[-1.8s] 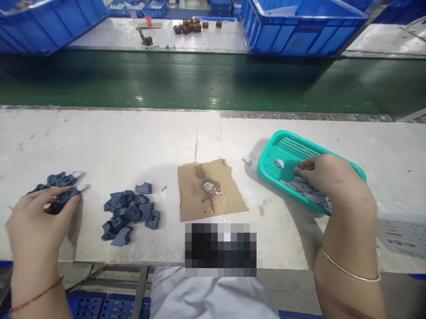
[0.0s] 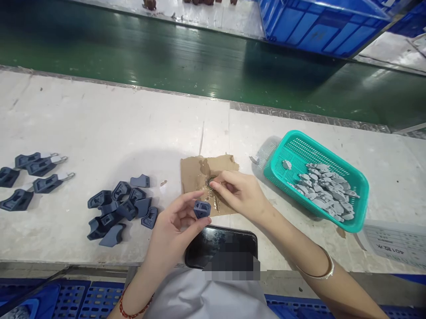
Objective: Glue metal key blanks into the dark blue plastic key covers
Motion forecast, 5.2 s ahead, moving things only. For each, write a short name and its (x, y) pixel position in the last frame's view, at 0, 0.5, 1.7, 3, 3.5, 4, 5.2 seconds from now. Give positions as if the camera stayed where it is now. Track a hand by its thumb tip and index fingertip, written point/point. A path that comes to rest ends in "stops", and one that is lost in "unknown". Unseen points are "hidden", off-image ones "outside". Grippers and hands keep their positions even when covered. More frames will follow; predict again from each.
dark blue key cover: (202, 209) (203, 207) (207, 203) (217, 214) hidden hidden (45, 185)
gray key blank: (212, 183) (222, 179) (219, 200) (224, 208) hidden hidden (64, 188)
gray key blank: hidden hidden hidden hidden hidden (309, 161) (212, 184)
left hand: (209, 216)/(206, 197) (206, 210)/(209, 203) (209, 202)/(206, 197) (216, 213)/(221, 218) unknown
right hand: (213, 183)/(220, 193) (220, 176)/(226, 186) (217, 192)/(225, 205) (224, 202)/(224, 210) (315, 177)/(306, 175) (308, 165)/(308, 164) (215, 185)/(212, 188)

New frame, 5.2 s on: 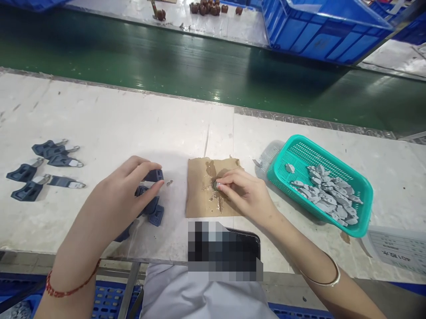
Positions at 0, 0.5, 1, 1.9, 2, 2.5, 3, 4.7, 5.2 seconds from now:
dark blue key cover: (154, 175) (202, 205) (208, 205) (208, 203) (207, 202) (211, 208) (210, 205) hidden (71, 180)
gray key blank: (217, 184) (227, 182) (233, 180) (231, 196) (230, 197) (229, 198) (225, 196) hidden hidden
gray key blank: hidden hidden hidden hidden hidden hidden hidden (296, 172) (263, 173)
left hand: (162, 182)/(163, 175) (210, 212)/(203, 199) (216, 213)/(211, 204) (212, 206)/(203, 199) (211, 207)/(202, 199) (210, 211)/(208, 210) (213, 215)/(212, 211) unknown
right hand: (220, 185)/(217, 188) (228, 179)/(227, 182) (232, 177)/(234, 179) (230, 194)/(230, 193) (229, 195)/(231, 195) (228, 191)/(233, 203) (223, 194)/(227, 202) (294, 176)/(300, 181) (263, 178)/(257, 173)

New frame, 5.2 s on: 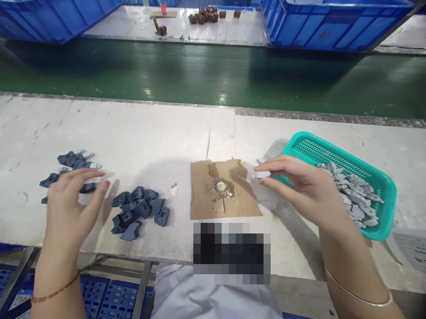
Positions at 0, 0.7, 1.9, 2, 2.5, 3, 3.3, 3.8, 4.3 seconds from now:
dark blue key cover: (138, 193) (133, 189) (201, 206) (201, 206) (205, 213) (214, 229) (216, 232) (207, 224) (206, 227)
gray key blank: (262, 174) (221, 186) (225, 189) (224, 191) (226, 197) (221, 217) (222, 222) (220, 222) (218, 225)
left hand: (110, 180)/(108, 177) (139, 191)/(133, 183) (208, 211)/(203, 204) (208, 212)/(203, 205) (212, 217)/(222, 210) (220, 234)/(223, 250) (223, 238)/(223, 255) (215, 224)/(218, 239) (215, 228)/(219, 242)
right hand: (262, 178)/(256, 173) (225, 190)/(219, 188) (227, 195)/(229, 190) (226, 197)/(228, 192) (229, 200)/(230, 196) (223, 221)/(220, 217) (222, 225)/(221, 226) (225, 225)/(224, 229) (225, 228)/(219, 230)

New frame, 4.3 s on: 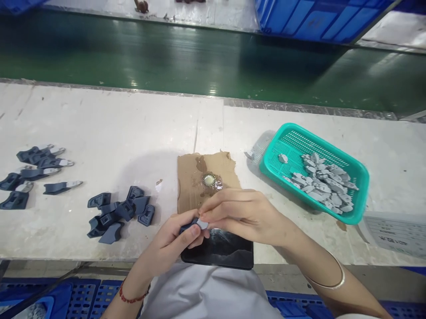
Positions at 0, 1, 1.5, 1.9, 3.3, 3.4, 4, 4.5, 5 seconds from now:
dark blue key cover: (190, 226) (20, 198) (48, 193) hidden (68, 198) stops
gray key blank: (202, 223) hidden hidden hidden (64, 187) stops
dark blue key cover: (99, 200) (99, 200) (99, 200) (99, 200) (186, 202) (189, 202) (184, 202) (192, 207) (192, 205)
gray key blank: hidden hidden (292, 151) (232, 169) (206, 185) (206, 185) (217, 177) (217, 177) (211, 195)
left hand: (199, 226)/(205, 239) (59, 185)/(40, 191) (75, 181)/(66, 178) (101, 200)/(106, 187) (190, 205)/(194, 192) (195, 206)/(198, 193) (193, 204)/(195, 197) (201, 210)/(188, 208) (197, 208)/(200, 193)
right hand: (210, 226)/(204, 229) (295, 175)/(295, 175) (294, 141)/(292, 149) (230, 162)/(227, 168) (204, 183)/(210, 191) (204, 184)/(211, 192) (213, 172)/(218, 180) (214, 173)/(219, 180) (204, 183)/(219, 197)

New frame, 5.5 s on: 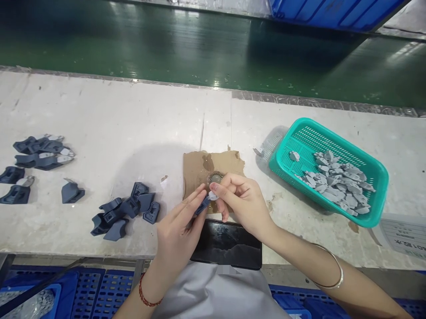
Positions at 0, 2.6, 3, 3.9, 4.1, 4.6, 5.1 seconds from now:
dark blue key cover: (201, 207) (55, 171) stops
gray key blank: (213, 195) (74, 165) stops
dark blue key cover: (139, 190) (139, 190) (139, 191) (135, 183) (173, 202) (202, 208) (198, 209)
gray key blank: hidden (297, 161) (228, 177) (224, 176) (226, 176) (232, 176) (223, 201)
right hand: (209, 184)/(221, 200) (297, 157)/(292, 156) (226, 174)/(234, 179) (223, 173)/(233, 180) (225, 172)/(234, 179) (231, 170)/(241, 178) (224, 191)/(233, 198)

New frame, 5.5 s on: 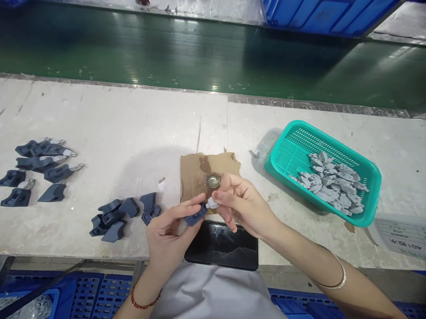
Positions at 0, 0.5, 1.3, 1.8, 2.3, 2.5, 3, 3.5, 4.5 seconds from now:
dark blue key cover: (196, 214) (198, 214) (193, 211) (149, 212) (58, 189) (57, 189) stops
gray key blank: (212, 203) (208, 204) (206, 204) (163, 194) (77, 180) (76, 180) (71, 180) stops
dark blue key cover: (112, 216) (112, 216) (112, 216) (112, 216) (112, 216) (112, 216) (108, 217) (133, 213) (189, 204)
gray key blank: hidden hidden hidden hidden hidden hidden (248, 170) (214, 182) (223, 179)
left hand: (204, 214)/(201, 211) (198, 217)/(205, 210) (200, 212)/(202, 202) (162, 209)/(149, 193) (77, 188)/(66, 182) (89, 195)/(85, 186) (118, 209)/(120, 199) unknown
right hand: (210, 193)/(226, 201) (207, 194)/(221, 204) (201, 204)/(216, 204) (264, 167)/(260, 176) (300, 154)/(303, 164) (300, 154)/(303, 159) (242, 174)/(243, 168) (214, 186)/(210, 187) (220, 183)/(218, 181)

